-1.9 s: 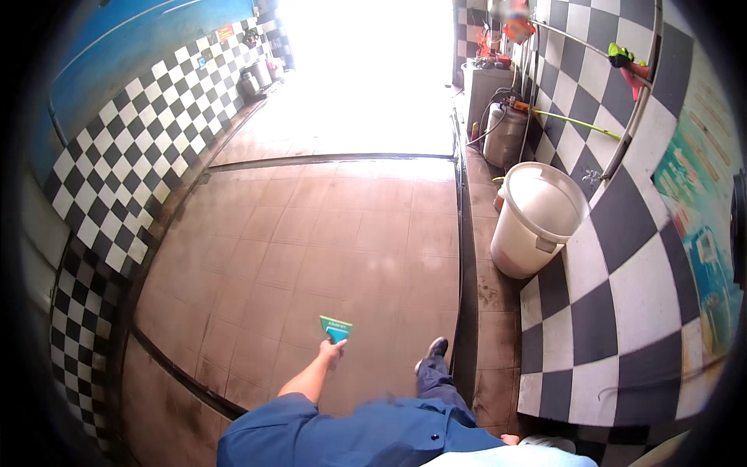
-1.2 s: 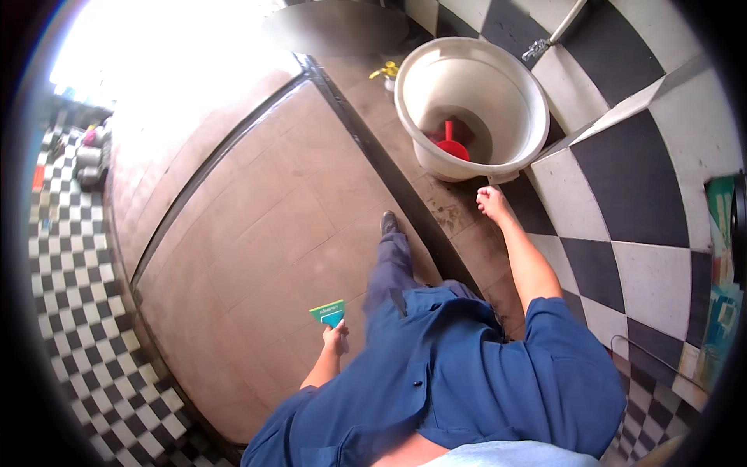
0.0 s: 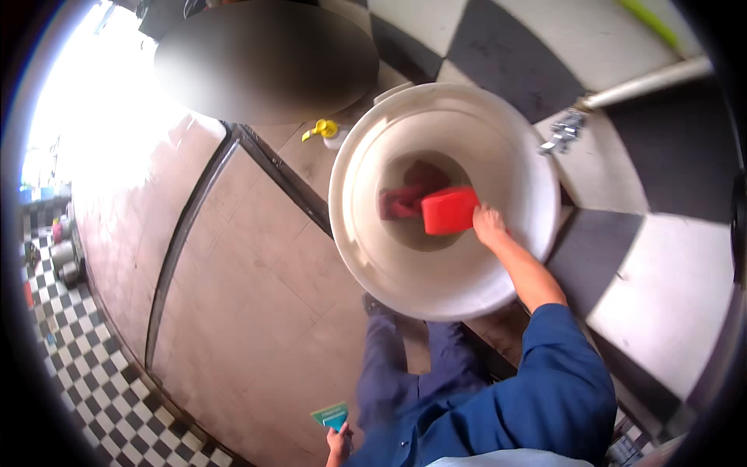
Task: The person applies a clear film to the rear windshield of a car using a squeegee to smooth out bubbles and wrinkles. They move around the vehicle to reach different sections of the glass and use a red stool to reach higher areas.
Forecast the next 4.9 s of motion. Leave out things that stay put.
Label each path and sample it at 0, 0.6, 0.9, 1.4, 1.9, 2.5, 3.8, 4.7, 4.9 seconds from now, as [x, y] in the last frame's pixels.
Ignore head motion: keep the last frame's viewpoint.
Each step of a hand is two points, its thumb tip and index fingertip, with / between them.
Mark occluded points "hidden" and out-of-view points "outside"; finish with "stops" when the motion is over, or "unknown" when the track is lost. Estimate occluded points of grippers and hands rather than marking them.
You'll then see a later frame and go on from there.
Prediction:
teal and yellow squeegee: [333, 418] [307, 383] [301, 393] [312, 398] [293, 376] [488, 152] [457, 170] [499, 144] [492, 132]
red plastic water scoop: [451, 211] [495, 177] [521, 180] [474, 162] [483, 148] [505, 198] [487, 156] [514, 204] [508, 196]
metal faucet lever: [563, 135] [574, 136] [576, 132] [581, 147] stops
left hand: [347, 424]/[346, 425] [322, 389]/[320, 389] [317, 397]/[314, 398] [330, 404]/[328, 403] [311, 384]/[305, 383] [488, 173]/[480, 164] [471, 152]/[463, 160] [510, 149]/[512, 153] [505, 139]/[504, 143]
right hand: [478, 218]/[481, 215] [543, 151]/[542, 148] [564, 149]/[561, 146] [498, 153]/[498, 143] [487, 166]/[487, 162] [499, 224]/[498, 229] [493, 176]/[495, 171] [500, 231]/[496, 229] [492, 231]/[486, 228]

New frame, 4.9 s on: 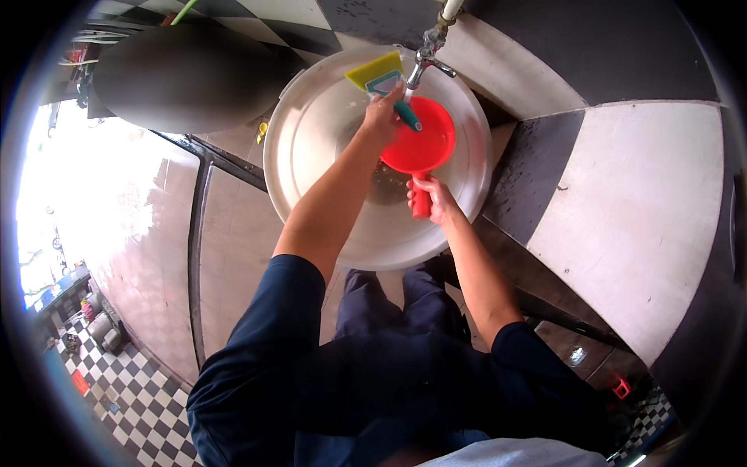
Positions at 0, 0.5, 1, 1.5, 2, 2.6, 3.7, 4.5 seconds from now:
teal and yellow squeegee: [384, 84] [359, 90] [312, 124] [382, 39] [406, 21] [309, 175] [299, 192] [293, 210]
red plastic water scoop: [419, 139] [404, 132] [384, 105] [406, 131] [422, 115] [406, 119] [407, 121] [417, 114]
left hand: [398, 86]/[403, 88] [378, 93]/[376, 96] [337, 127]/[330, 121] [431, 78]/[383, 58] [450, 62]/[397, 37] [330, 179]/[321, 178] [317, 195]/[319, 193] [306, 211]/[306, 210]
right hand: [418, 176]/[415, 175] [401, 171]/[403, 174] [410, 112]/[415, 108] [414, 155]/[415, 157] [415, 156]/[417, 160] [409, 152]/[404, 164] [416, 147]/[408, 154] [421, 148]/[416, 155]

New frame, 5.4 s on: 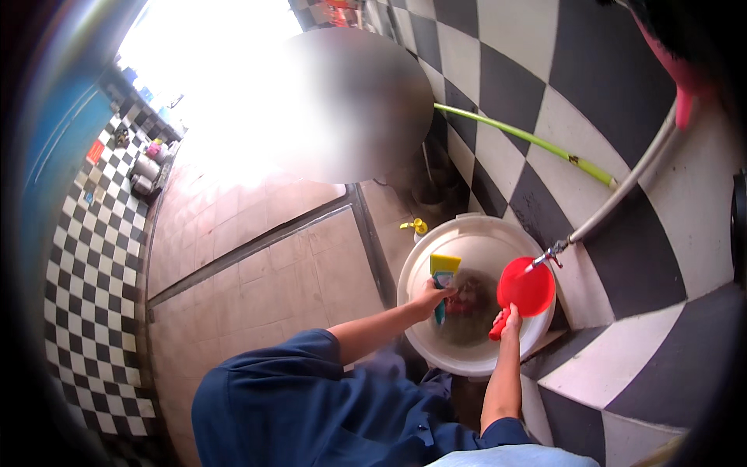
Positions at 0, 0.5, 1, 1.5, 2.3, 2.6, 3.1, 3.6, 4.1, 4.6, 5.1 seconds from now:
teal and yellow squeegee: [444, 278] [487, 252] [533, 225] [542, 226] [547, 231] [546, 231] [546, 232] [546, 232] [545, 231] [545, 233] [537, 225]
left hand: [456, 290]/[451, 288] [502, 274]/[486, 262] [546, 254]/[524, 240] [555, 257]/[528, 231] [559, 264]/[528, 231] [560, 265]/[527, 231] [559, 264]/[526, 230] [559, 265]/[526, 232] [558, 265]/[526, 232] [558, 265]/[527, 234] [539, 263]/[521, 232]

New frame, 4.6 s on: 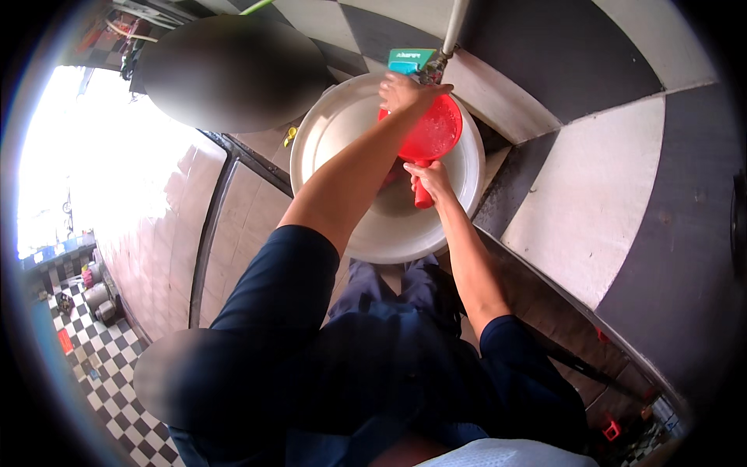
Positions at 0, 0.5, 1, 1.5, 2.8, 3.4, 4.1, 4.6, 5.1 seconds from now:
teal and yellow squeegee: [409, 63] [394, 61] [303, 234] [350, 380] [364, 400] [397, 427] [459, 404] [489, 383] [518, 384]
red plastic water scoop: [430, 128] [423, 132] [405, 178] [380, 238] [405, 189] [414, 188] [403, 216] hidden hidden
metal faucet lever: [433, 82] [422, 83] [419, 90] [419, 90] [419, 90] [419, 90] hidden hidden hidden
left hand: [448, 91]/[388, 76] [423, 99]/[380, 78] [309, 239]/[299, 238] [354, 378]/[355, 378] [370, 398]/[368, 399] [405, 426]/[404, 428] [465, 399]/[466, 399] [490, 378]/[491, 372] [514, 386]/[514, 384]
right hand: [406, 165]/[412, 166] [412, 170]/[418, 170] [415, 218]/[419, 215] [403, 256]/[405, 256] [411, 206]/[412, 207] [412, 196]/[414, 197] [352, 188]/[348, 178] [325, 369]/[325, 364] [387, 448]/[383, 449]

